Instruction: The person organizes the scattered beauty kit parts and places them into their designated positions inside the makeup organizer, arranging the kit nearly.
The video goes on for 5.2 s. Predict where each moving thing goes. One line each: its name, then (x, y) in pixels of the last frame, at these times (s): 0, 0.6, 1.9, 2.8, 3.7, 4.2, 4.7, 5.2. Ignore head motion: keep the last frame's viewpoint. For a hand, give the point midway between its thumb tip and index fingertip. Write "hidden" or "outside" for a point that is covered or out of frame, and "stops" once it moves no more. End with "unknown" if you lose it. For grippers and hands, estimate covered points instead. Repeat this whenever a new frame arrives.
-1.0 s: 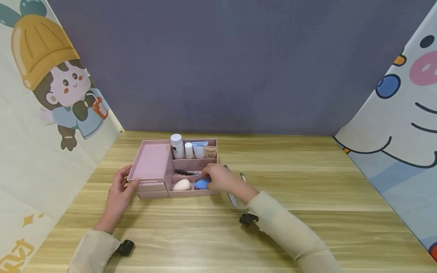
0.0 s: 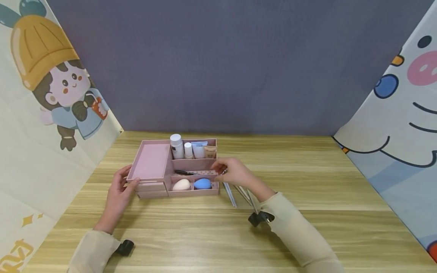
white makeup brush with gray-brown bristles: (251, 197) (251, 197) (251, 197) (251, 189) (233, 175) (218, 167) (200, 162) (184, 158)
right hand: (215, 176) (237, 176) (250, 190) (251, 187) (234, 170) (219, 163) (200, 156) (186, 153)

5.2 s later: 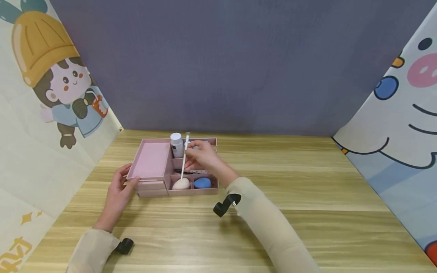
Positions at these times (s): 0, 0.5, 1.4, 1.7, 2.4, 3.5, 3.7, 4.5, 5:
white makeup brush with gray-brown bristles: (184, 157) (168, 152) (150, 153) (148, 155) (147, 163) stops
right hand: (186, 152) (169, 146) (151, 149) (147, 154) (147, 153) (183, 152) (195, 152) (231, 167) (245, 180)

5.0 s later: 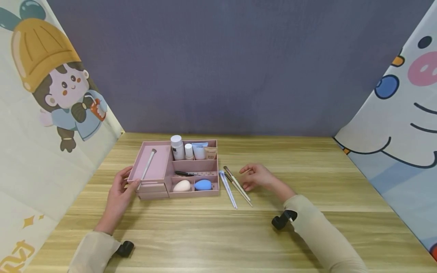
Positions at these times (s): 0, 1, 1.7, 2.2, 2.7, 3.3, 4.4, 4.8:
cream makeup brush with brown bristles: (237, 184) (239, 185) (239, 185) (239, 177) (238, 170) (227, 163) (199, 155) (188, 151)
right hand: (243, 179) (243, 189) (243, 188) (243, 181) (241, 174) (229, 165) (200, 156) (188, 152)

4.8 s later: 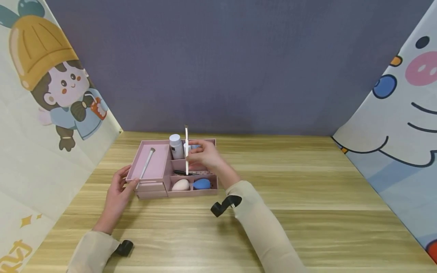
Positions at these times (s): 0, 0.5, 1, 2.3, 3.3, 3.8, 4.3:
cream makeup brush with brown bristles: (186, 150) (169, 152) (162, 150) (157, 159) stops
right hand: (187, 151) (169, 153) (161, 152) (160, 155) (201, 156) (220, 168) (235, 183)

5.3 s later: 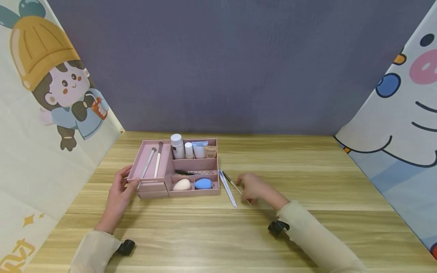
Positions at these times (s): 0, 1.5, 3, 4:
thin cream makeup brush with dark tip: (238, 188) (240, 178) (221, 166) (185, 163)
right hand: (243, 194) (244, 184) (222, 172) (186, 168)

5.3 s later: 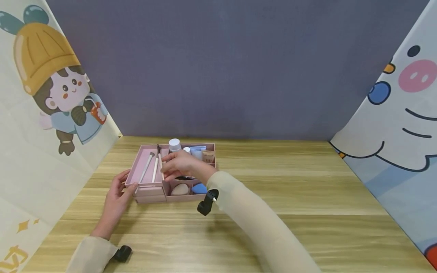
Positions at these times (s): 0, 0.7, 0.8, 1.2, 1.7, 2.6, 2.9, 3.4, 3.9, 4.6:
light blue makeup brush: (226, 193) (226, 193) (226, 193) (226, 193) (226, 193) (226, 193) (226, 193) (227, 191) (233, 191) (236, 191)
right hand: (161, 167) (159, 164) (160, 164) (178, 160) (213, 166) (229, 192) (228, 193) (228, 193) (234, 192) (235, 193)

